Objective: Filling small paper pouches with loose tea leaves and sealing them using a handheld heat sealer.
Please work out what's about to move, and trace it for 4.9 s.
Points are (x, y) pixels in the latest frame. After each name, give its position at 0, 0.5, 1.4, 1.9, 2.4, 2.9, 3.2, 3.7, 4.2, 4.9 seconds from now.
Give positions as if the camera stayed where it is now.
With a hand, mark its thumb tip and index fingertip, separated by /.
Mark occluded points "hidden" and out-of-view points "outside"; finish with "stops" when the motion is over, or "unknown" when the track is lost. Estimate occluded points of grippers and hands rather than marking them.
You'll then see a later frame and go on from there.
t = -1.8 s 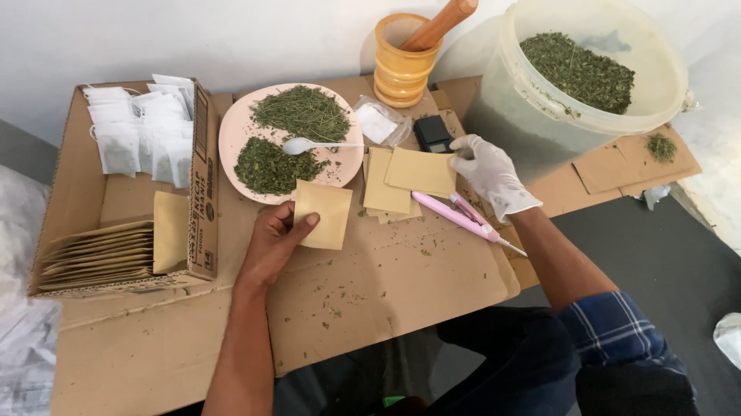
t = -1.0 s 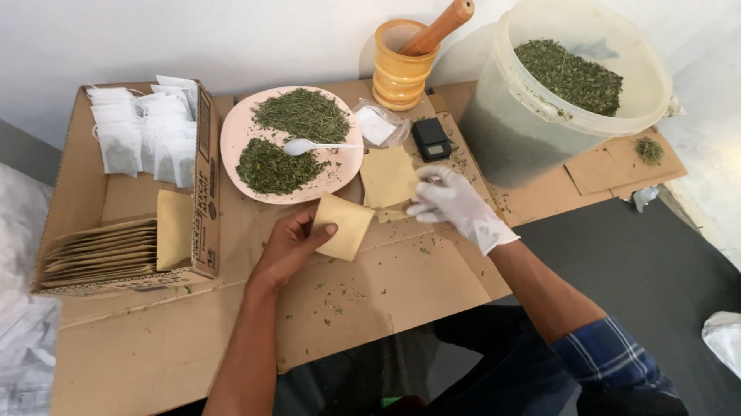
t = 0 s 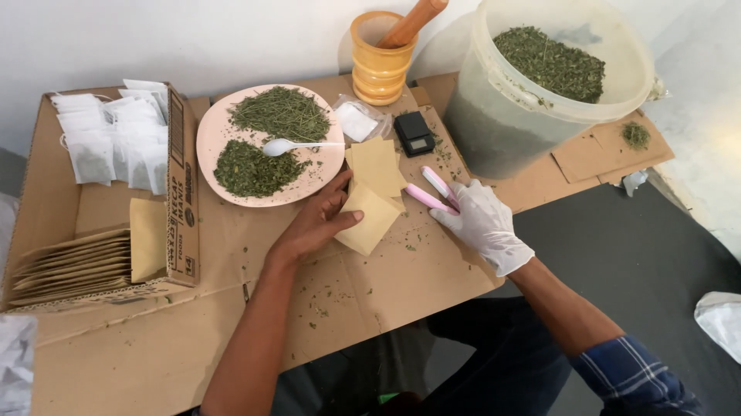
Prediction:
brown paper pouch: (368, 221) (336, 211) (349, 227) (346, 224) (336, 234) (328, 239) (323, 240) stops
pink handheld heat sealer: (440, 199) (454, 193) (362, 209) (359, 209) (347, 205) (336, 203) (331, 204) (321, 210) (318, 209) (325, 209)
left hand: (365, 218)/(357, 218) (334, 208)/(332, 209) (335, 223)/(335, 228) (343, 228)/(328, 177) (335, 219)/(333, 196) (333, 217)/(330, 192) stops
right hand: (436, 215)/(450, 193) (439, 203)/(449, 171) (372, 229)/(376, 194) (366, 227)/(364, 203) (360, 222)/(355, 200) (356, 221)/(350, 197) (354, 220)/(346, 195) stops

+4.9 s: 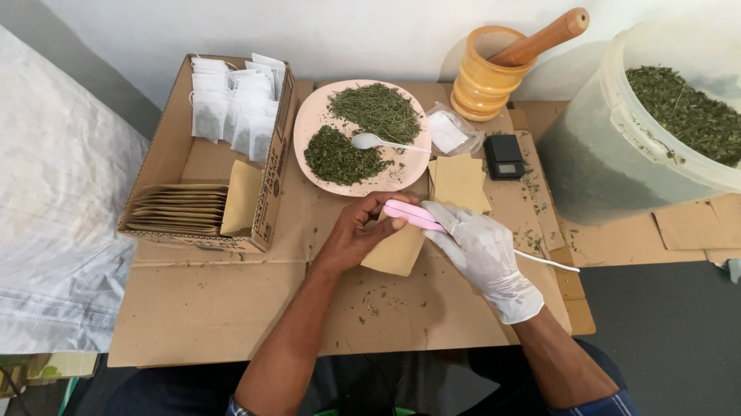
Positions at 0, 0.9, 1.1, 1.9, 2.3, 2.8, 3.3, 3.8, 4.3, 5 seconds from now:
brown paper pouch: (395, 244) (393, 245) (392, 246) (393, 245) (392, 246) (396, 246) (401, 235) (404, 230) (407, 235) (415, 235)
pink handheld heat sealer: (423, 218) (423, 218) (423, 218) (423, 217) (423, 217) (422, 218) (427, 218) (437, 220) (449, 235) (450, 239)
left hand: (409, 223)/(412, 198) (403, 221)/(407, 197) (404, 221)/(406, 197) (405, 220)/(407, 196) (404, 221)/(408, 195) (407, 222)/(410, 196) (407, 227)/(405, 188) (408, 221)/(412, 212) (396, 227)/(397, 228) (406, 232)/(408, 207)
right hand: (427, 234)/(424, 205) (428, 235)/(424, 207) (427, 233)/(425, 205) (428, 233)/(426, 205) (426, 232)/(424, 205) (425, 232)/(423, 204) (427, 230)/(427, 203) (436, 227)/(428, 204) (447, 225)/(426, 224) (448, 227)/(434, 248)

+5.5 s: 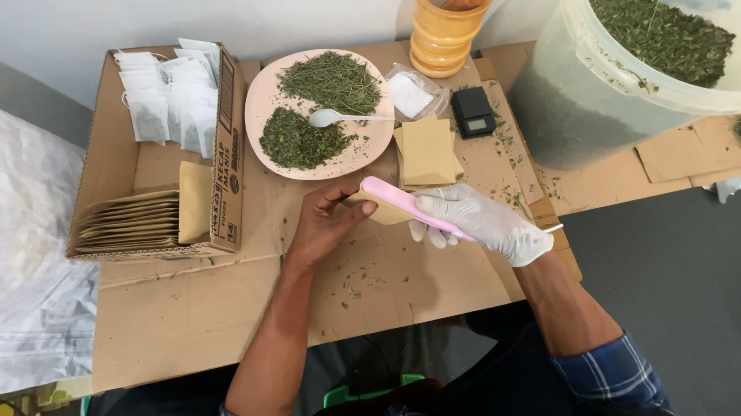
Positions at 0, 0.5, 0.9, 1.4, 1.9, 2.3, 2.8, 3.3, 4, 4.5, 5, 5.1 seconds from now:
brown paper pouch: (383, 209) (371, 225) (369, 231) (372, 229) (371, 227) (374, 228) (372, 226) (371, 225) (373, 202) (377, 203) (372, 216) (370, 218)
pink handheld heat sealer: (416, 208) (394, 199) (393, 195) (392, 195) (393, 196) (393, 197) (391, 199) (390, 199) (401, 180) (405, 173) (401, 180) (399, 181)
left hand: (375, 210)/(372, 194) (375, 205)/(372, 180) (373, 203)/(371, 175) (372, 203)/(372, 177) (374, 202)/(373, 177) (375, 209)/(370, 180) (375, 206)/(372, 183) (377, 206)/(370, 184) (364, 201)/(367, 174) (351, 194)/(369, 176) (350, 207)/(368, 186) (351, 209)/(365, 179)
right hand: (410, 202)/(395, 209) (399, 211)/(395, 182) (403, 207)/(396, 180) (400, 206)/(394, 179) (403, 212)/(398, 178) (403, 210)/(398, 183) (404, 212)/(398, 186) (402, 212)/(396, 180) (407, 193)/(408, 168) (408, 185)/(411, 157) (406, 189)/(409, 162) (405, 192)/(406, 163)

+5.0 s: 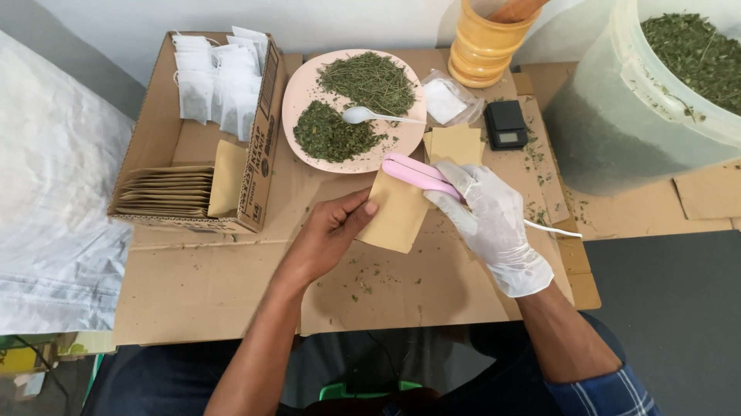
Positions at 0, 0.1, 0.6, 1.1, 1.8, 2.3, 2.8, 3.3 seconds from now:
brown paper pouch: (395, 211) (393, 213) (372, 210) (262, 184) (210, 159) (229, 157) (223, 153) (220, 175)
pink handheld heat sealer: (427, 180) (426, 181) (445, 176) (518, 176) (512, 187) stops
left hand: (376, 199)/(395, 182) (376, 201)/(393, 174) (347, 209)/(363, 179) (238, 195)/(242, 176) (191, 162)/(186, 130) (233, 178)/(219, 146) (235, 180)/(229, 166) (188, 179)/(202, 130)
right hand: (431, 190)/(437, 163) (430, 192)/(434, 164) (443, 193)/(453, 156) (509, 192)/(533, 181) (502, 194)/(525, 186) (500, 195)/(522, 176) (500, 196)/(523, 185) (498, 196)/(530, 199)

